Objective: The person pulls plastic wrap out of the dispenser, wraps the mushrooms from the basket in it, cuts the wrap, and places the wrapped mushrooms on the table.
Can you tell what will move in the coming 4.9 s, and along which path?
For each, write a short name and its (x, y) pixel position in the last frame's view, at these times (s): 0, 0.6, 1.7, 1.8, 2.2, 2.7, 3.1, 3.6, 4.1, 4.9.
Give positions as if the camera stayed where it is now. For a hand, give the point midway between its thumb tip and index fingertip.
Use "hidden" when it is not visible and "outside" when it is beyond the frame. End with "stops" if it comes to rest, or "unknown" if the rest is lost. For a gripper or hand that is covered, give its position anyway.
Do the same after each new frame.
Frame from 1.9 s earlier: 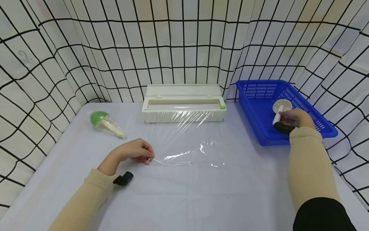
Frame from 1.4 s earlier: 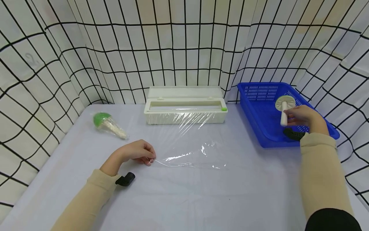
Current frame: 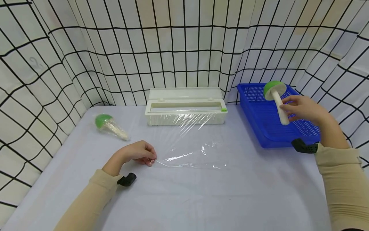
green-capped toy mushroom: (277, 99) (255, 102) (210, 121) (206, 123) (194, 128) (181, 139) (178, 145) (178, 147) (179, 148) (179, 141)
right hand: (271, 105) (251, 109) (212, 127) (208, 129) (196, 133) (184, 140) (182, 145) (182, 147) (185, 146) (209, 162)

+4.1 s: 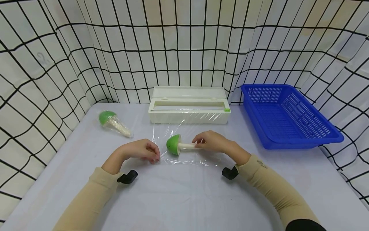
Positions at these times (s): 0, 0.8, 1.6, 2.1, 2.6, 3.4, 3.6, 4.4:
green-capped toy mushroom: (183, 146) (183, 139) (183, 139) (183, 139) (183, 139) (183, 139) (183, 139) (182, 132)
clear plastic wrap sheet: (190, 141) (190, 141) (190, 138) (190, 135) (190, 132) stops
left hand: (150, 159) (153, 153) (151, 155) (152, 145) (150, 134) (156, 126) (159, 126) (165, 130)
right hand: (187, 145) (211, 162) (220, 161) (218, 144) (218, 138) (216, 132) (215, 132) (200, 135)

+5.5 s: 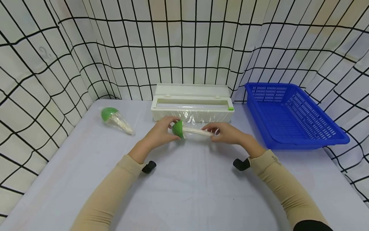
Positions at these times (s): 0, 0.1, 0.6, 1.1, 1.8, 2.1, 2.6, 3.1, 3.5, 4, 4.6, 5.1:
green-capped toy mushroom: (189, 130) (189, 130) (189, 125) (189, 120) (190, 115) (190, 113) (191, 110) (191, 106) (191, 103) (191, 101) stops
clear plastic wrap sheet: (193, 128) (193, 127) (194, 124) (194, 118) (194, 115) (194, 113) (194, 111) (194, 107) (194, 106) (195, 104) stops
left hand: (173, 128) (174, 128) (173, 125) (172, 120) (172, 115) (171, 114) (171, 111) (171, 106) (170, 104) stops
right hand: (200, 134) (200, 133) (200, 128) (199, 123) (203, 116) (204, 113) (205, 110) (207, 106) (207, 104) (209, 102) stops

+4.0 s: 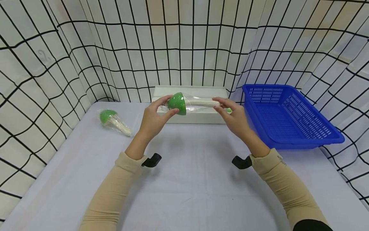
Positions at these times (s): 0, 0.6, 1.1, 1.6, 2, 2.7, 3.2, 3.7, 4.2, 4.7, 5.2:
green-capped toy mushroom: (190, 102) (190, 101) (191, 101) (191, 101) (191, 101) (193, 102) (194, 103) (194, 109) (194, 114) (193, 122) (192, 131)
clear plastic wrap sheet: (193, 105) (193, 105) (194, 104) (195, 104) (195, 105) (196, 106) (196, 107) (196, 109) (197, 113) (196, 120) (195, 130)
left hand: (169, 104) (168, 103) (168, 103) (168, 103) (167, 103) (168, 105) (169, 106) (169, 110) (169, 113) (169, 117) (171, 125)
right hand: (207, 103) (209, 102) (210, 103) (212, 103) (213, 103) (216, 105) (218, 106) (218, 110) (218, 115) (214, 121) (208, 130)

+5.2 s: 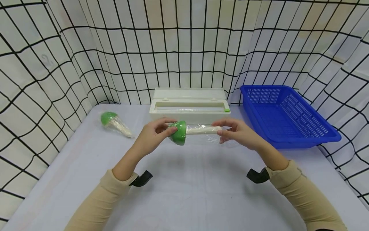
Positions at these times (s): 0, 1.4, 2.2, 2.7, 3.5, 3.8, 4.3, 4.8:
green-capped toy mushroom: (191, 131) (190, 140) (188, 134) (187, 132) (187, 129) stops
clear plastic wrap sheet: (194, 130) (193, 135) (192, 130) (191, 128) (191, 125) stops
right hand: (207, 130) (204, 138) (201, 130) (199, 130) stops

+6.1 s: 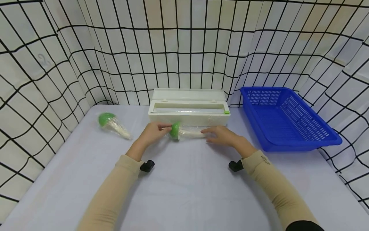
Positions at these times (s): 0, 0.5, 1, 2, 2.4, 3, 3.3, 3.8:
left hand: (165, 127) (166, 127) (170, 118) (210, 111) (218, 111) stops
right hand: (197, 136) (203, 127) (217, 112) stops

